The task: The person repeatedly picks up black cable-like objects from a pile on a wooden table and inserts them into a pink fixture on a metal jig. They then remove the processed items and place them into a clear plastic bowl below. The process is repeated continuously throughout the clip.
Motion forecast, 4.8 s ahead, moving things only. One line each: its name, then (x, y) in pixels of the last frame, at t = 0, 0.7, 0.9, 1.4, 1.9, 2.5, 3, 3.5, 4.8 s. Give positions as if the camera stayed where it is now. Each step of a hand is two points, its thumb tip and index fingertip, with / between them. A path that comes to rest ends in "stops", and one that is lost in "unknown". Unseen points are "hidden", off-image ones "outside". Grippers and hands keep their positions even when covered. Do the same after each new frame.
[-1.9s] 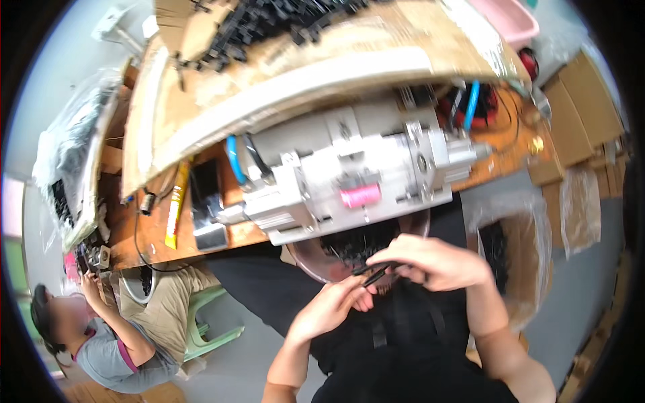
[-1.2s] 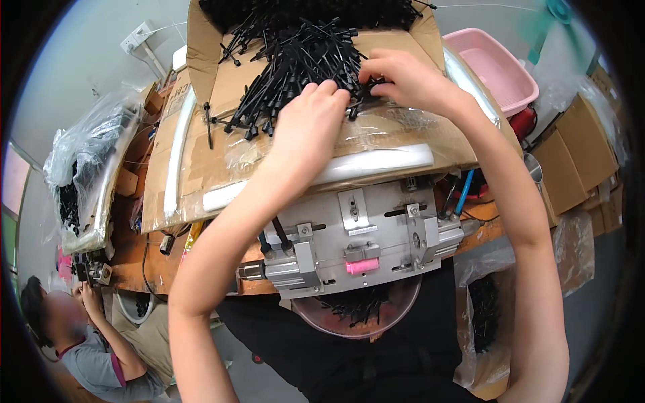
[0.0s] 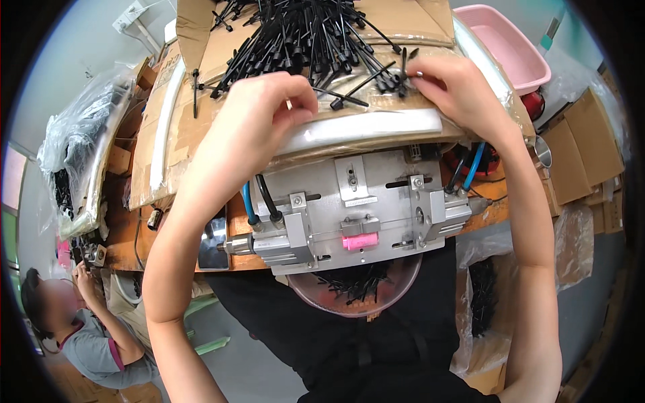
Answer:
black plastic stem with cap: (289, 104) (364, 225) (364, 222) (364, 238) hidden hidden hidden hidden hidden
black plastic stem with cap: (403, 71) (502, 92) (507, 114) (380, 238) (367, 234) (359, 239) hidden hidden hidden
black plastic stem with cap: hidden hidden hidden hidden (307, 119) (306, 79) (362, 227) (365, 223) hidden
black plastic stem with cap: hidden hidden hidden hidden hidden hidden (476, 93) (483, 156) hidden
black plastic stem with cap: (365, 84) (365, 84) (365, 84) (365, 84) (365, 84) (365, 84) (365, 84) (365, 84) (369, 222)
left hand: (303, 113)/(303, 108) (358, 277)/(365, 236) (358, 274)/(366, 232) (267, 101)/(290, 80) (297, 78)/(314, 69) (253, 94)/(263, 79) (358, 281)/(364, 245) (360, 274)/(365, 233) (363, 279)/(371, 234)
right hand: (417, 80)/(414, 71) (536, 125)/(516, 101) (533, 163)/(519, 131) (378, 278)/(380, 243) (367, 275)/(365, 239) (356, 66)/(360, 60) (511, 132)/(490, 99) (469, 217)/(481, 196) (455, 87)/(442, 62)

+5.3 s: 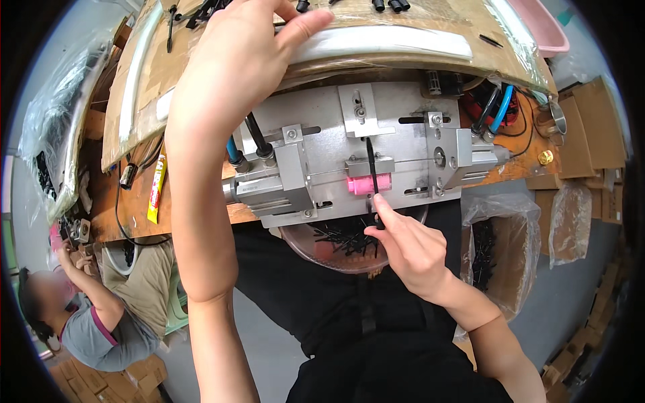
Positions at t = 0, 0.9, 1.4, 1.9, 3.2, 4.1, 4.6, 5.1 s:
black plastic stem with cap: (279, 23) (376, 161) hidden hidden hidden hidden hidden hidden
black plastic stem with cap: hidden hidden (409, 7) hidden (384, 185) hidden hidden hidden
black plastic stem with cap: hidden outside outside outside outside (374, 176) (379, 187) hidden
black plastic stem with cap: hidden hidden hidden hidden hidden hidden (364, 149) (373, 164)
left hand: (303, 29)/(283, 26) (365, 230)/(376, 175) (352, 23)/(353, 8) (352, 229)/(366, 184) (356, 224)/(366, 164) outside (351, 225)/(367, 168) (364, 229)/(377, 174)
right hand: (374, 226)/(379, 194) (485, 115)/(486, 93) (414, 12)/(411, 5) unknown

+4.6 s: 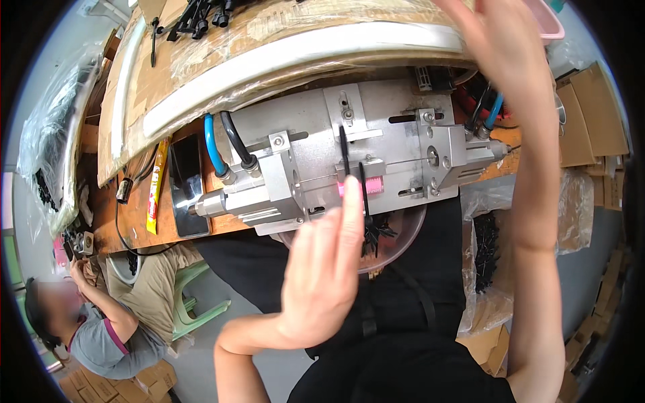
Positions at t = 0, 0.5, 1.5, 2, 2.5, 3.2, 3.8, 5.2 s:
black plastic stem with cap: (345, 156) (359, 169) hidden hidden hidden hidden hidden hidden
black plastic stem with cap: hidden hidden outside (356, 174) (368, 180) hidden hidden hidden
black plastic stem with cap: hidden hidden hidden (518, 18) (403, 180) hidden hidden hidden
black plastic stem with cap: hidden hidden hidden hidden hidden (347, 168) (364, 181) hidden
left hand: (338, 235)/(348, 177) (354, 236)/(362, 180) (275, 14)/outside (349, 241)/(360, 188) (292, 123)/(315, 61) (355, 239)/(350, 185) (327, 111)/(341, 65) (303, 67)/(306, 24)
right hand: (444, 15)/outside outside unknown

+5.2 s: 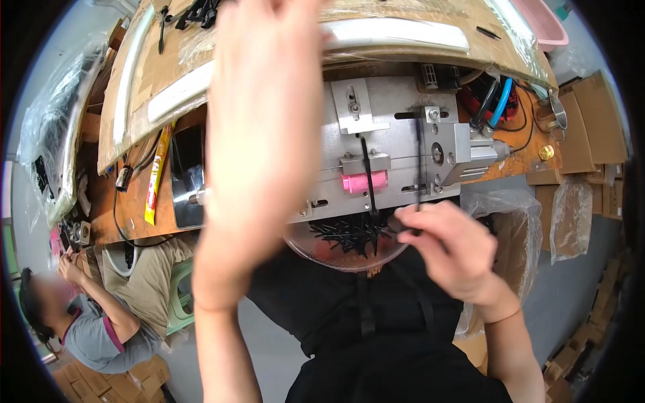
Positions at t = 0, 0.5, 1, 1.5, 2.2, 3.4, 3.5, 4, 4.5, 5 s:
black plastic stem with cap: (419, 173) (369, 177) (370, 184) hidden hidden hidden hidden hidden hidden hidden
black plastic stem with cap: hidden outside (340, 133) (360, 164) hidden hidden hidden hidden hidden hidden
black plastic stem with cap: hidden hidden hidden (487, 87) (372, 176) hidden hidden hidden hidden hidden
black plastic stem with cap: hidden hidden (280, 4) (280, 4) (293, 26) hidden hidden hidden hidden hidden
black plastic stem with cap: hidden hidden hidden hidden hidden hidden hidden (294, 11) (370, 160) (376, 198)
black plastic stem with cap: hidden hidden hidden hidden hidden hidden hidden hidden (534, 6) (390, 185)
left hand: (319, 53)/(325, 11) (305, 23)/(312, 9) (334, 217)/(349, 155) (357, 230)/(368, 175) (300, 142)/(313, 71) outside outside (278, 61)/(283, 37) (360, 231)/(372, 172) outside
right hand: (405, 233)/(412, 199) (368, 229)/(368, 182) outside (453, 177)/(468, 137) (384, 209)/(383, 163) (374, 231)/(372, 189) (377, 229)/(375, 187) outside (564, 42)/(543, 19) (383, 233)/(390, 190)

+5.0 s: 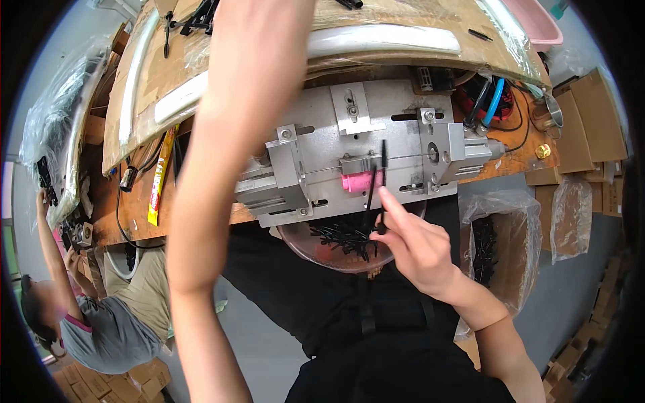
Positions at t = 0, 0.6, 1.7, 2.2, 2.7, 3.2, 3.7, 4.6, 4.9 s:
black plastic stem with cap: (384, 183) (357, 175) hidden hidden hidden hidden hidden hidden hidden
black plastic stem with cap: hidden (289, 34) (356, 169) hidden hidden hidden hidden hidden hidden
black plastic stem with cap: hidden hidden (455, 132) (365, 175) hidden hidden hidden hidden hidden
black plastic stem with cap: hidden hidden hidden (308, 17) (364, 163) (369, 189) hidden hidden hidden
black plastic stem with cap: hidden hidden hidden hidden hidden (381, 185) (365, 175) hidden hidden
left hand: (306, 10)/outside (252, 64)/(268, 43) (351, 218)/(360, 158) (321, 35)/(320, 11) (360, 230)/(370, 177) (303, 173)/(298, 87) (233, 130)/(220, 68) outside outside
right hand: (379, 230)/(384, 188) (401, 128)/(394, 96) (422, 199)/(437, 148) (365, 228)/(365, 181) outside (381, 228)/(383, 191) (380, 203)/(365, 149) unknown

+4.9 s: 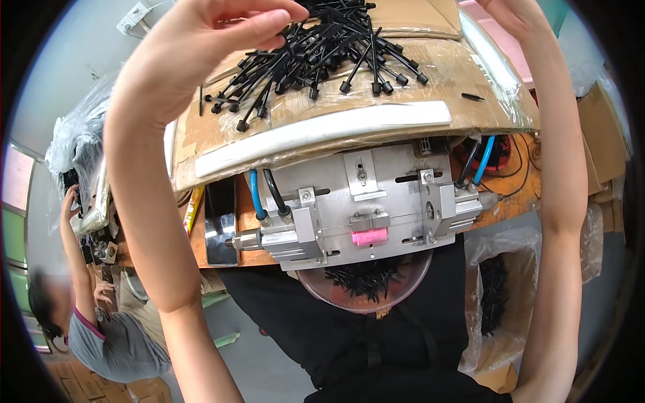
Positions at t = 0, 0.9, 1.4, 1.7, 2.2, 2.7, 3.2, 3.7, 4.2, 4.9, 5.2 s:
black plastic stem with cap: hidden (374, 215) (369, 253) hidden hidden hidden hidden hidden hidden hidden hidden
black plastic stem with cap: hidden (535, 108) (375, 227) (376, 229) hidden hidden hidden hidden hidden hidden hidden
black plastic stem with cap: hidden hidden hidden hidden hidden (272, 72) (364, 217) (378, 214) (370, 217) hidden hidden
black plastic stem with cap: hidden hidden hidden hidden hidden hidden hidden (507, 142) (454, 215) (372, 230) (370, 233)
black plastic stem with cap: hidden hidden hidden hidden hidden hidden (295, 97) (295, 97) (295, 97) (294, 82) (298, 86)
left hand: (282, 21)/(288, 15) (369, 270)/(377, 227) (353, 285)/(351, 240) (337, 282)/(327, 237) (227, 106)/(233, 92) (280, 85)/(275, 74) (347, 268)/(359, 227) (379, 269)/(382, 226) (370, 272)/(373, 226) (287, 88)/(293, 73) (262, 110)/(268, 92)
right hand: outside (548, 158)/(536, 116) (381, 269)/(378, 233) (376, 273)/(371, 236) (286, 96)/(287, 92) (395, 25)/(387, 16) (516, 38)/(470, 10) (513, 208)/(508, 164) (435, 271)/(443, 247) (375, 272)/(372, 236) (424, 118)/(416, 90)

